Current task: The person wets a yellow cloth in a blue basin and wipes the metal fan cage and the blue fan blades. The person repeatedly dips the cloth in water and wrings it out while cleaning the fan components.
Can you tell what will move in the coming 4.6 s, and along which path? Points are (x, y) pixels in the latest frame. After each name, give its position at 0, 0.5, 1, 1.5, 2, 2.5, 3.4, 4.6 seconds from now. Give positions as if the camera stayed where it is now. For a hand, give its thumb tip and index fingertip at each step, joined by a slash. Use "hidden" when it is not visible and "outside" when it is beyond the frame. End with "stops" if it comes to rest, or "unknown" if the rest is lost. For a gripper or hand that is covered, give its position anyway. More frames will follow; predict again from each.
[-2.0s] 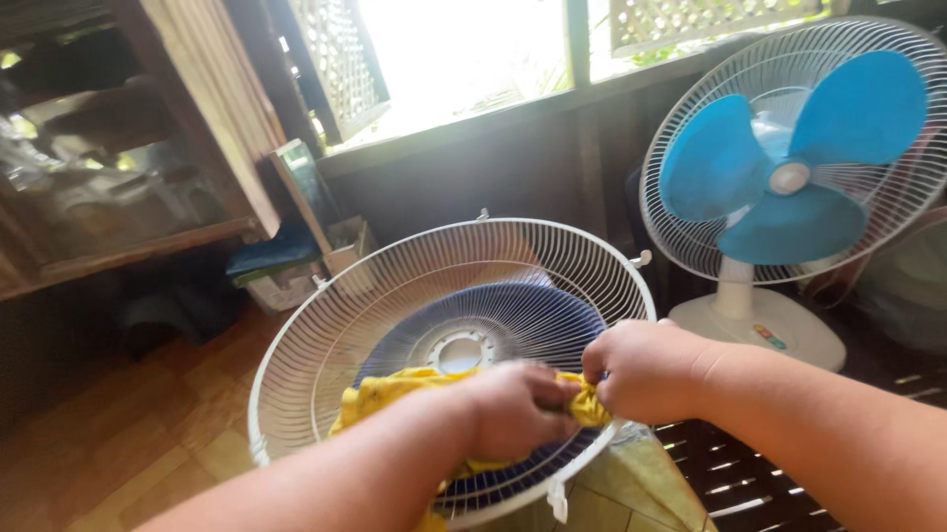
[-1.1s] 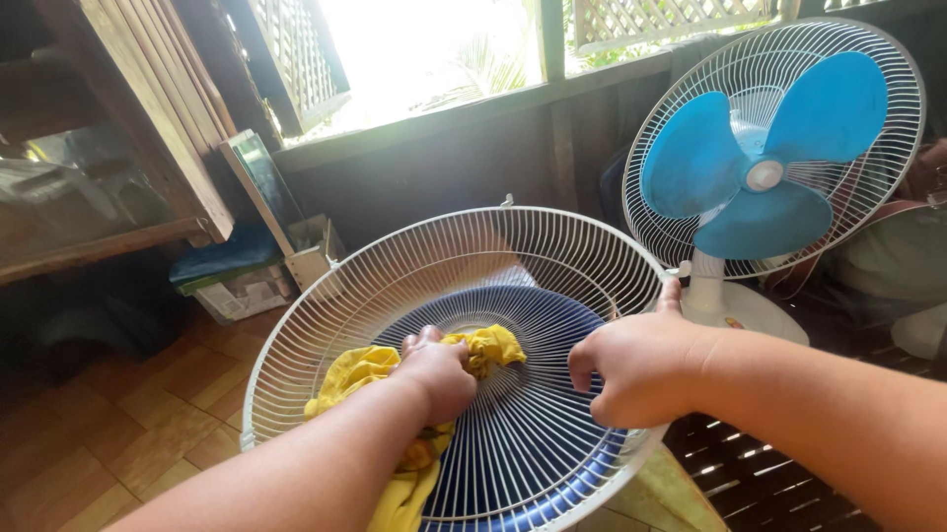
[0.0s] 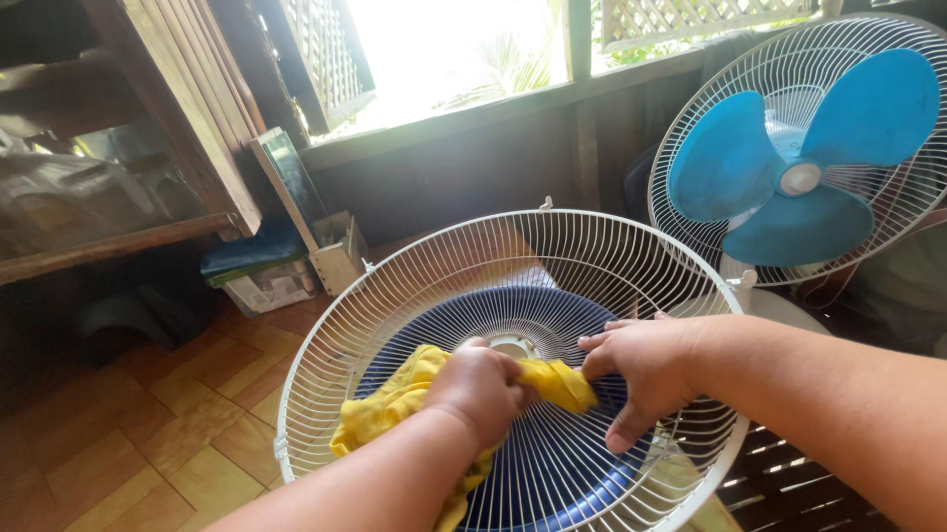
yellow cloth: (410, 396) (411, 388) (365, 397) (421, 401) (402, 390) (406, 386) (442, 435) (385, 382)
white wire fan front cage: (511, 377) (512, 379) (495, 376) (495, 380) (497, 374) (494, 373) (482, 373) (462, 360)
left hand: (535, 399)/(521, 380) (543, 433)/(540, 403) (481, 393)/(479, 371) (564, 469)/(564, 444) (514, 405)/(516, 391) (517, 428)/(532, 406) (493, 386)/(492, 372) (486, 377)/(479, 345)
right hand: (617, 454)/(579, 372) (620, 453)/(589, 375) (606, 458)/(569, 380) (615, 464)/(570, 378) (606, 463)/(570, 367) (603, 464)/(572, 369) (633, 358)/(644, 368) (630, 446)/(630, 461)

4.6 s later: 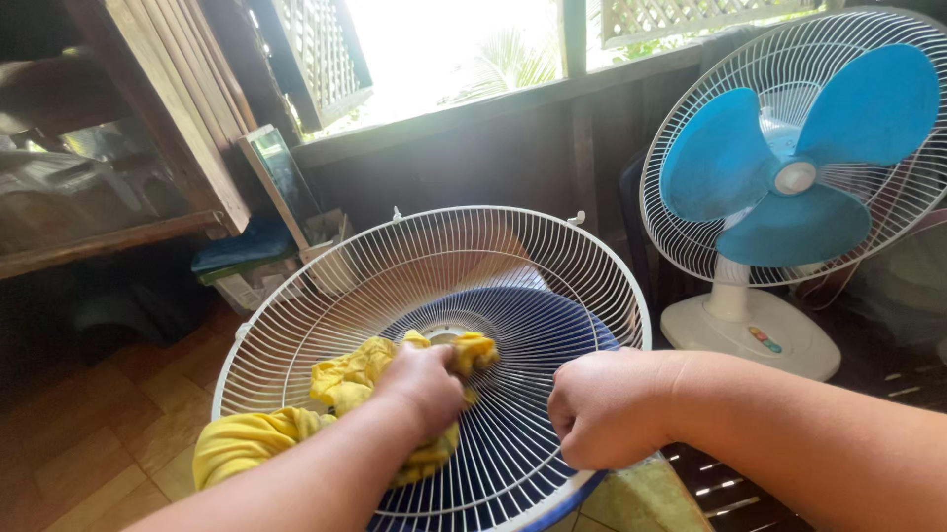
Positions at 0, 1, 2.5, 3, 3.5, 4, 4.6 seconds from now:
yellow cloth: (360, 384) (412, 420) (353, 366) (359, 386) (369, 379) (385, 381) (371, 383)
white wire fan front cage: (436, 362) (442, 362) (439, 369) (447, 378) (455, 375) (453, 376) (444, 375)
left hand: (459, 379)/(455, 348) (459, 337)/(461, 332) (455, 395)/(451, 378) (496, 452)/(496, 438) (495, 393)/(487, 375) (539, 423)/(533, 411) (495, 413)/(488, 399)
right hand: (586, 450)/(589, 465) (564, 437)/(558, 395) outside/(613, 497) outside/(598, 496) (613, 465)/(579, 407) (599, 457)/(554, 396) (594, 460)/(544, 393)

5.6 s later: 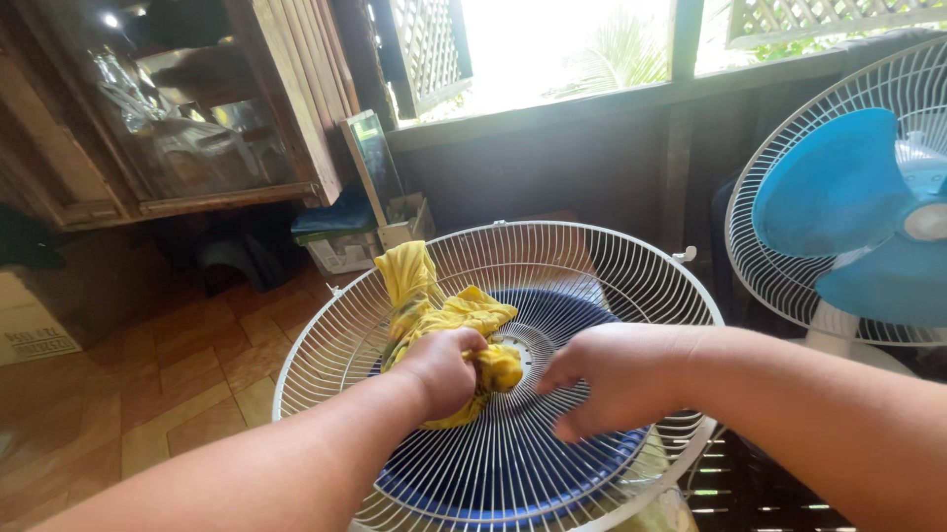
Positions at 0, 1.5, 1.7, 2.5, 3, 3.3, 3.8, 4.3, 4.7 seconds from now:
yellow cloth: (441, 325) (457, 326) (450, 321) (467, 352) (454, 324) (456, 320) (481, 315) (488, 329) (484, 317)
white wire fan front cage: (500, 377) (504, 364) (501, 359) (506, 360) (494, 356) (500, 356) (510, 363) (496, 364) (492, 361)
left hand: (471, 365)/(490, 351) (519, 413)/(525, 404) (501, 383)/(504, 374) (508, 349)/(507, 348) (537, 384)/(520, 367) (529, 368)/(520, 366) (506, 399)/(500, 376) (538, 480)/(533, 468) (493, 405)/(502, 390)
right hand: (554, 446)/(535, 393) (574, 483)/(567, 424) (570, 486)/(568, 427) (590, 469)/(579, 420) (582, 473)/(566, 419) (571, 483)/(569, 428) (585, 469)/(563, 405) (569, 479)/(556, 407) (560, 474)/(547, 403)

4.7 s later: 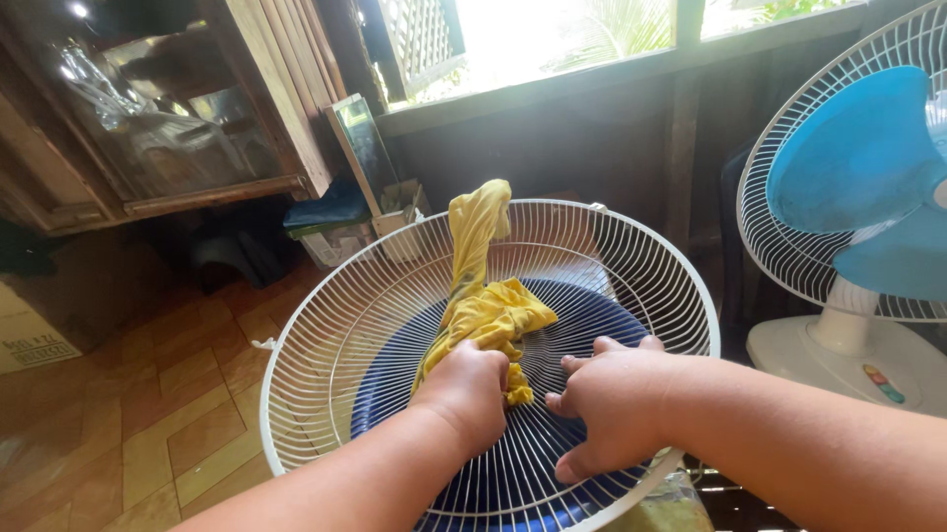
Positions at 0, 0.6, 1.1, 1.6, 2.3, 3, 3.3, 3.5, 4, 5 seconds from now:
white wire fan front cage: (490, 362) (495, 360) (493, 369) (486, 372) (481, 369) (475, 370) (473, 371) (475, 370) (472, 372) (480, 365)
left hand: (493, 407)/(502, 389) (524, 452)/(526, 435) (549, 506)/(554, 487) (494, 375)/(483, 367) (540, 446)/(544, 440) (533, 458)/(549, 446) (490, 396)/(502, 384) (509, 434)/(531, 419) (508, 423)/(526, 379) (523, 417)/(530, 405)
right hand: (564, 483)/(550, 404) (565, 489)/(552, 398) (595, 514)/(561, 373) (577, 503)/(548, 360) (595, 476)/(614, 428) (585, 483)/(616, 431) (580, 482)/(601, 423) (583, 479)/(612, 430) (582, 480)/(603, 427) (598, 465)/(593, 420)

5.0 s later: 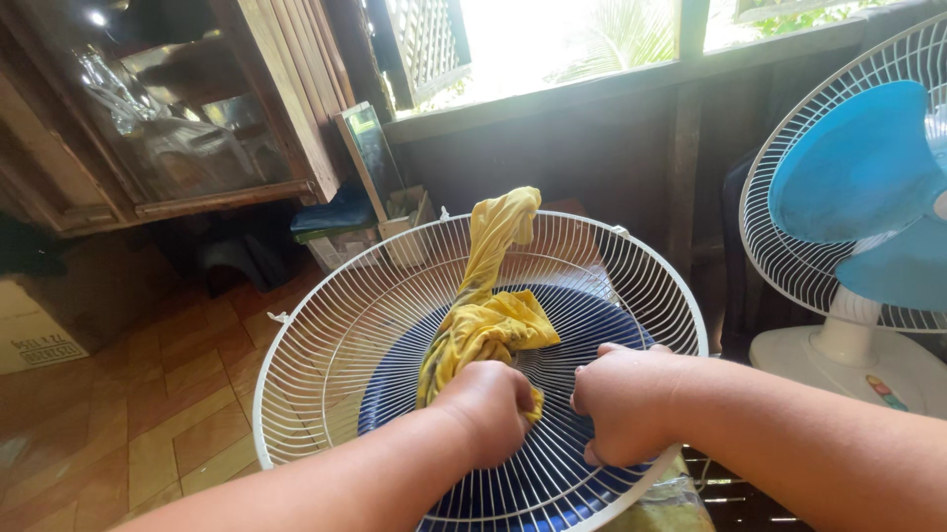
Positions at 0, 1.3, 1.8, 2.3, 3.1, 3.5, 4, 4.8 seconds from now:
yellow cloth: (485, 322) (517, 311) (523, 321) (517, 326) (526, 326) stops
left hand: (523, 422)/(530, 410) (503, 377)/(509, 362) (505, 415)/(515, 412) (517, 449)/(536, 418) (537, 473)/(563, 455) (502, 439)/(547, 399) (530, 456)/(534, 454) (531, 486)/(543, 477)
right hand: (596, 468)/(592, 425) (595, 501)/(578, 409) (586, 509)/(578, 416) (587, 514)/(585, 426) (581, 508)/(586, 421) (582, 504)/(578, 412) (586, 522)/(536, 364) (590, 517)/(537, 374)

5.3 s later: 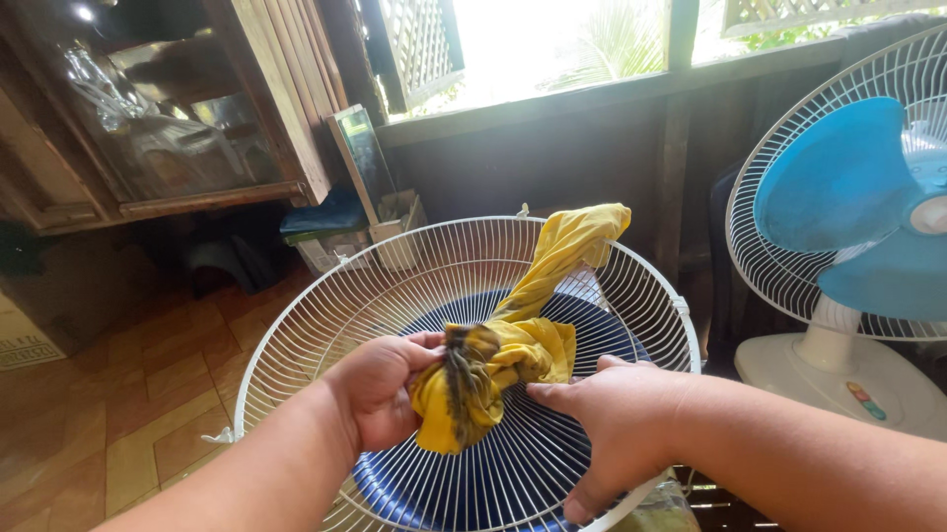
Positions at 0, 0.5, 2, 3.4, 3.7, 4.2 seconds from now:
yellow cloth: (511, 340) (506, 342) (538, 338) (516, 350) (548, 345) (537, 367)
white wire fan front cage: (468, 372) (465, 375) (489, 352) (481, 354) stops
left hand: (446, 345)/(472, 335) (435, 354)/(472, 352) (524, 458)/(528, 445) (445, 439)/(468, 438) (532, 369)/(539, 341) (535, 434)/(520, 399)
right hand: (578, 522)/(532, 384) (575, 520)/(529, 378) (564, 509)/(584, 448) (556, 513)/(572, 441) (558, 512)/(576, 450) (562, 510)/(579, 447)

